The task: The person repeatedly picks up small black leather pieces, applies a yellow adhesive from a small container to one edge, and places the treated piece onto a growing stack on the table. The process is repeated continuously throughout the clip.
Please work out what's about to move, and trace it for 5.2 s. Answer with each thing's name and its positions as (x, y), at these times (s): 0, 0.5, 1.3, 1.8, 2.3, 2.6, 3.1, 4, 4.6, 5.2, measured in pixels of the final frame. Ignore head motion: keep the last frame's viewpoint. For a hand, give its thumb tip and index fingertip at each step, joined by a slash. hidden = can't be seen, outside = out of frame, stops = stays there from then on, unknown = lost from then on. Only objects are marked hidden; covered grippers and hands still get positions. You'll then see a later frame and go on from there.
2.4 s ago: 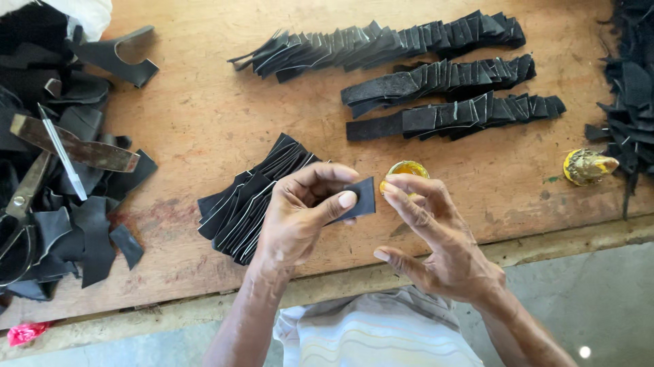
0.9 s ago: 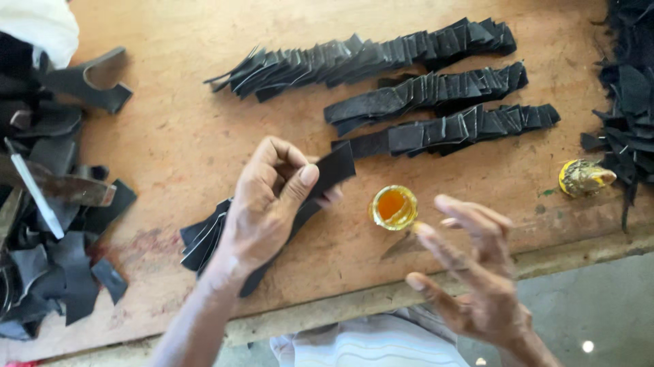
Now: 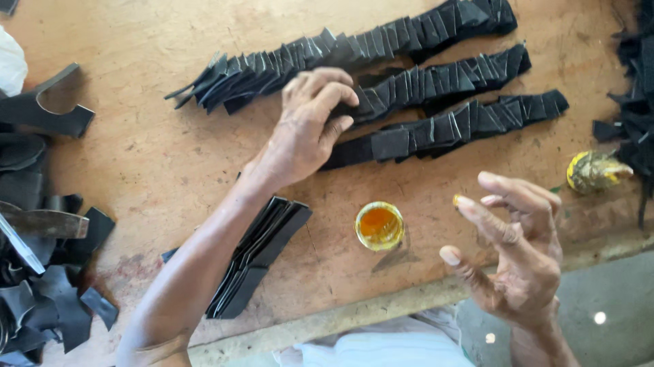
black leather strip: (344, 106) (321, 120) (321, 120) (321, 120) (321, 120) (321, 120) (321, 120) (321, 120) hidden hidden
black leather strip: hidden hidden hidden (250, 279) (229, 287) (276, 287) (282, 287) (285, 264) (323, 120) (328, 110)
left hand: (352, 121)/(354, 100) (224, 236)/(224, 228) (267, 274)/(256, 261) (264, 278)/(258, 275) (246, 273)/(243, 262) (289, 261)/(294, 242) (301, 262)/(304, 245) (298, 235)/(298, 224) (345, 131)/(334, 114) (323, 176)/(325, 167)
right hand: (442, 248)/(462, 205) (411, 270)/(418, 216) (397, 242)/(391, 204) (407, 246)/(400, 211) (433, 260)/(459, 226) (369, 346)/(357, 271) (347, 339)/(325, 281) (352, 310)/(333, 264) (422, 268)/(434, 221) (408, 277)/(398, 225)

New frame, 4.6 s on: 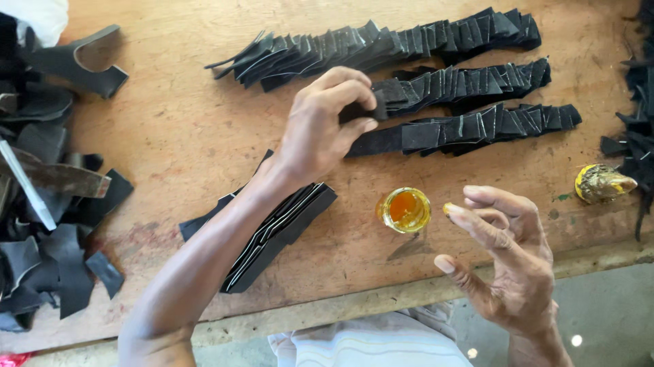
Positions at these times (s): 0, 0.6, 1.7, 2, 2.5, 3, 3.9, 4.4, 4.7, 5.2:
small glass jar of yellow glue: (405, 210) (405, 210) (405, 210) (405, 210) (395, 187) (392, 195) stops
black leather strip: hidden hidden (324, 209) (277, 221) (309, 210) (323, 205) (315, 189) (308, 126) (342, 104) (348, 102)
left hand: (374, 124)/(367, 106) (346, 166)/(350, 157) (318, 226)/(329, 201) (298, 211)/(288, 203) (315, 201)/(302, 191) (324, 197)/(316, 184) (309, 183)/(307, 164) (299, 136)/(288, 126) (351, 124)/(350, 99) (358, 119)/(366, 91)
right hand: (439, 260)/(456, 215) (424, 268)/(419, 217) (413, 239)/(406, 202) (432, 271)/(433, 228) (388, 215)/(439, 140) (362, 271)/(373, 206) (354, 286)/(361, 239) (417, 271)/(435, 226) (428, 262)/(456, 213) (436, 254)/(464, 205)

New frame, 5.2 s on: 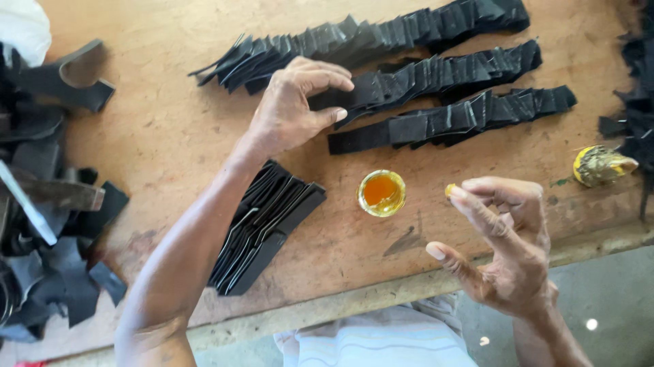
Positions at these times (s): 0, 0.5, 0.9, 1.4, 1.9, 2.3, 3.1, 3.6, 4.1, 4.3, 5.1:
black leather strip: (333, 99) (343, 90) (343, 90) (343, 90) (343, 90) (343, 90) (343, 90) (343, 90) (343, 90) hidden hidden
black leather strip: hidden hidden hidden (260, 255) (265, 234) (306, 232) (319, 231) (317, 227) (310, 115) (321, 101) (329, 99)
left hand: (346, 114)/(352, 86) (269, 230)/(266, 215) (281, 250)/(278, 228) (278, 257)/(275, 245) (266, 228)/(265, 212) (314, 223)/(311, 198) (324, 225)/(322, 202) (322, 220)/(322, 204) (304, 115)/(289, 112) (335, 108)/(313, 103) (316, 173)/(320, 169)
right hand: (430, 247)/(455, 196) (416, 251)/(417, 196) (403, 230)/(399, 181) (428, 241)/(423, 203) (417, 233)/(422, 139) (405, 282)/(402, 228) (353, 294)/(348, 219) (356, 293)/(348, 219) (423, 282)/(427, 223) (452, 271)/(470, 213) (427, 257)/(429, 197)

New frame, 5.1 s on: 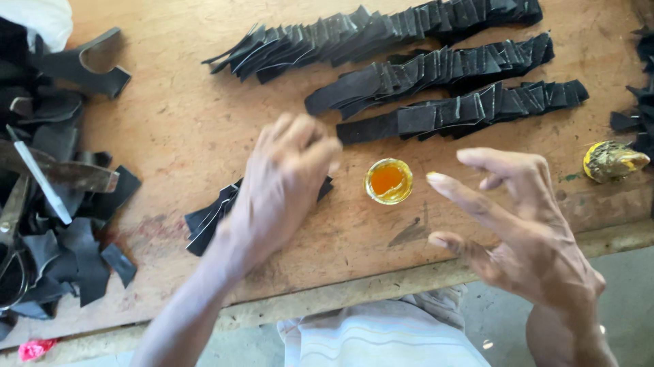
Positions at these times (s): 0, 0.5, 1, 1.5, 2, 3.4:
black leather strip: hidden hidden (321, 196) (313, 193) (305, 184) (320, 197)
left hand: (324, 163)/(329, 159) (304, 206)/(313, 178) (321, 206)/(324, 187) (311, 203)/(312, 189) (310, 192)/(300, 167) (319, 205)/(317, 183)
right hand: (433, 249)/(436, 189) (408, 218)/(401, 174) (419, 227)/(414, 182) (445, 127)/(394, 129) (383, 259)/(385, 194) (358, 274)/(359, 219)

